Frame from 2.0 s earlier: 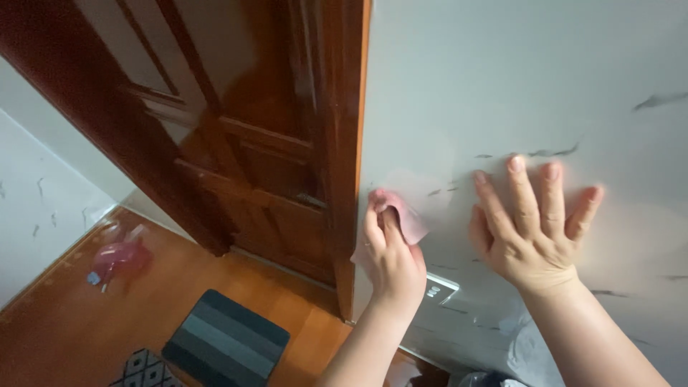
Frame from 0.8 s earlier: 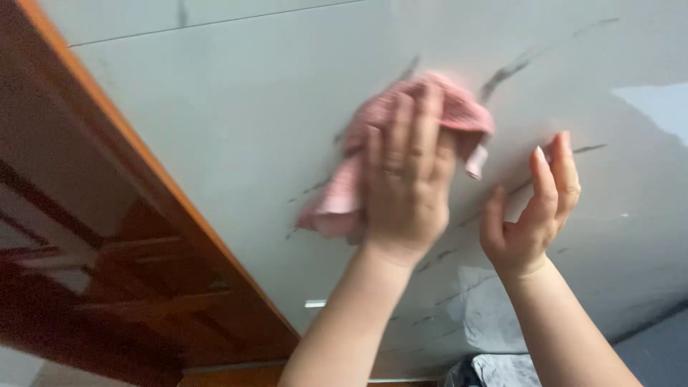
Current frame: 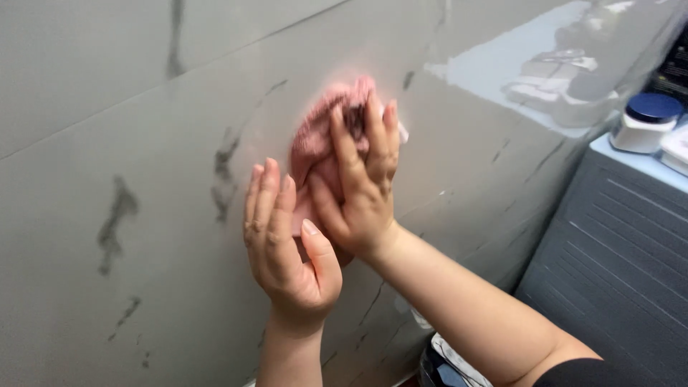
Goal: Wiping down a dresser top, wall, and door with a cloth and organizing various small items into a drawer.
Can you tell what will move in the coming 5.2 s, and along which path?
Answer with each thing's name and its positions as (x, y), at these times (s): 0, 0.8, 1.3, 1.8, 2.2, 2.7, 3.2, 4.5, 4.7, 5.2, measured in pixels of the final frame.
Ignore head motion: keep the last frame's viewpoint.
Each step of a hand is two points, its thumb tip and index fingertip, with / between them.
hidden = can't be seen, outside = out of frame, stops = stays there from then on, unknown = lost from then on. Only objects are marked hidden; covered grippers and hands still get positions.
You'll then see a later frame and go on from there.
pink cleaning cloth: (333, 156) (539, 123) (572, 150) (540, 175) (518, 207) (529, 200) (554, 177) (513, 204) (535, 184) (529, 168)
left hand: (302, 221)/(284, 180) (456, 190)/(446, 151) (486, 194)/(470, 149) (486, 214)/(467, 176) (480, 219)/(460, 178) (477, 219)/(458, 175) (476, 221)/(455, 177) (475, 217)/(460, 174) (469, 213)/(464, 177) (470, 220)/(455, 178)
right hand: (320, 176)/(336, 120) (545, 121)/(575, 67) (572, 143)/(615, 101) (520, 186)/(558, 142) (500, 216)/(540, 179) (535, 190)/(569, 161) (547, 168)/(590, 138) (497, 202)/(540, 168) (528, 171)/(578, 137) (512, 160)/(564, 120)

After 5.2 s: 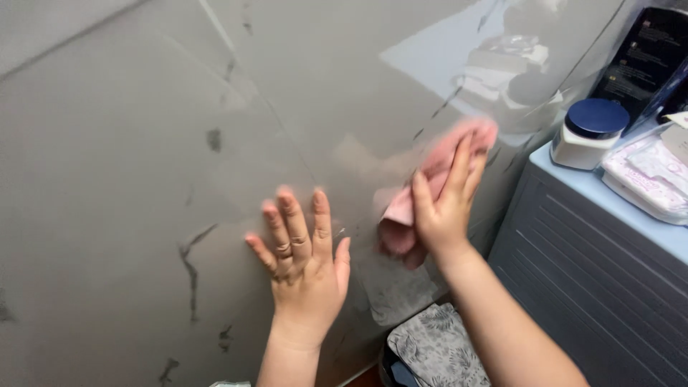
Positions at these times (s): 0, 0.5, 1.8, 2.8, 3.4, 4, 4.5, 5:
pink cleaning cloth: (432, 188) (283, 142) outside outside outside outside outside (99, 305)
left hand: (349, 239)/(316, 195) (160, 224)/(67, 185) (10, 205)/outside outside outside outside outside outside
right hand: (417, 178)/(469, 140) (270, 146)/(277, 82) outside outside unknown

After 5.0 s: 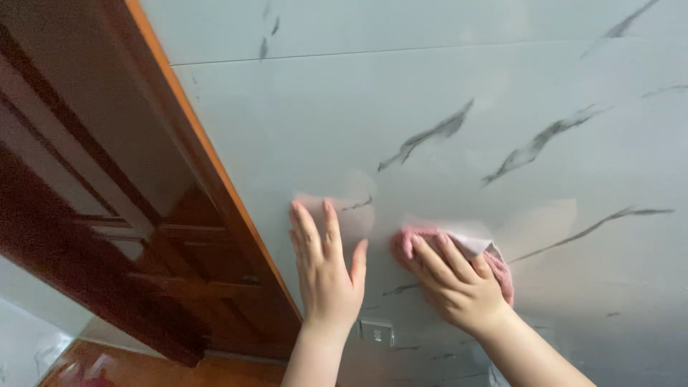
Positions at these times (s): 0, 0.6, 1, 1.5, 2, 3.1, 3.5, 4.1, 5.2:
pink cleaning cloth: (457, 261) (440, 275) (517, 287) (537, 290) (447, 259) (365, 239) (288, 226) (256, 102) (231, 126)
brown wooden panel door: (118, 210) (118, 210) (118, 210) (118, 210) (118, 210) (118, 210) (118, 210) (118, 210) (142, 128)
left hand: (365, 243)/(325, 202) (378, 275)/(354, 222) (383, 274)/(358, 225) (376, 275)/(349, 225) (378, 277)/(361, 229) (329, 268)/(320, 225) (300, 234)/(286, 188) (273, 153)/(276, 101) (278, 147)/(278, 97)
right hand: (429, 274)/(412, 248) (418, 298)/(403, 277) (479, 290)/(477, 273) (495, 291)/(500, 271) (419, 266)/(410, 249) (362, 249)/(358, 219) (308, 266)/(319, 217) (315, 241)/(349, 196) (298, 77)/(315, 32)

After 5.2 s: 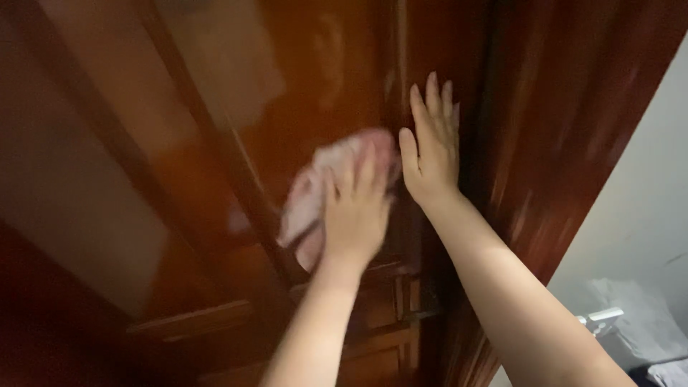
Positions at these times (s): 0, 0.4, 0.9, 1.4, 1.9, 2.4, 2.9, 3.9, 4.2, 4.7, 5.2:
pink cleaning cloth: (335, 191) (337, 224) (342, 223) (348, 240) (346, 259) (345, 261) (333, 265) (281, 183) (303, 181) (218, 108) (171, 62)
brown wooden panel door: (247, 220) (271, 214) (287, 217) (279, 237) (273, 242) (271, 248) (247, 230) stops
left hand: (387, 198)/(381, 151) (355, 241)/(363, 209) (352, 241)/(363, 213) (359, 256)/(371, 230) (361, 271)/(366, 248) (359, 276)/(365, 249) (358, 271)/(354, 249) (314, 177)/(300, 147) (334, 179)/(332, 151) (260, 111)/(230, 74) (201, 69)/outside
right hand: (406, 127)/(417, 85) (412, 186)/(418, 168) (414, 296)/(423, 297) (409, 311)/(420, 312) (410, 309)/(419, 314) (422, 333)/(424, 333) (404, 225)/(399, 206) (368, 188)/(374, 151) (362, 191)/(377, 149) (369, 189)/(386, 145) (376, 189)/(397, 148)

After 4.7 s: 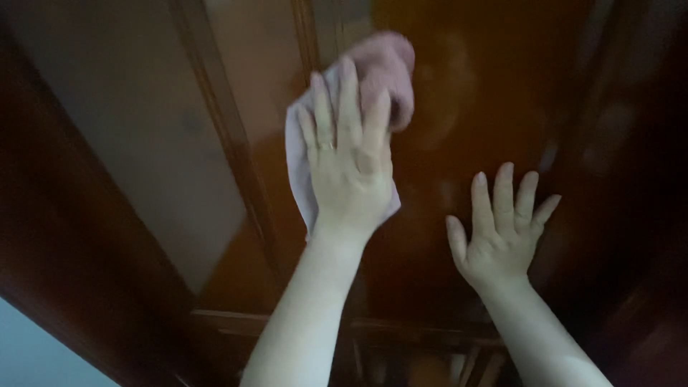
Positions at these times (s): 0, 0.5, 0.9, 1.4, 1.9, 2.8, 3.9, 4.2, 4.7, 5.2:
pink cleaning cloth: (349, 129) (317, 85) (322, 231) (290, 220) (340, 340) (307, 379) (251, 362) (184, 289) (224, 329) (206, 246)
left hand: (381, 135)/(377, 101) (337, 92)/(359, 23) (337, 223)/(333, 200) (316, 221)/(303, 187) (356, 340)/(343, 317) (331, 381)/(330, 365) (278, 361)/(259, 339) (218, 291)/(205, 257) (260, 323)/(247, 295) (248, 247)/(239, 194)
right hand: (452, 220)/(479, 178) (459, 221)/(488, 183) (473, 227)/(508, 187) (500, 227)/(534, 194) (512, 239)/(540, 210) (511, 298)/(519, 285) (333, 292)/(351, 257) (322, 297)/(340, 256) (322, 297)/(334, 257) (323, 307)/(349, 263)

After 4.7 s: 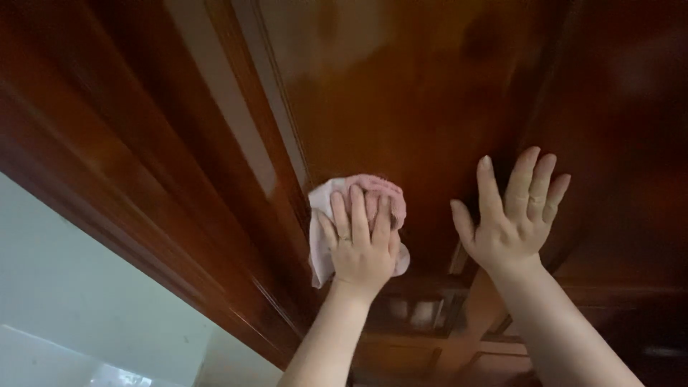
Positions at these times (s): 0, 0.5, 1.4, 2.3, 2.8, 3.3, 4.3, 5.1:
pink cleaning cloth: (358, 224) (375, 126) (431, 117) outside outside (358, 35) (301, 186) (214, 301)
left hand: (392, 221)/(383, 192) (414, 133)/(430, 63) (476, 121)/(518, 66) outside outside unknown
right hand: (457, 200)/(485, 156) (468, 207)/(510, 160) (464, 207)/(507, 160) (469, 202)/(507, 161) (471, 199)/(508, 161) (469, 198)/(505, 160) (458, 205)/(486, 168) (439, 218)/(450, 182)

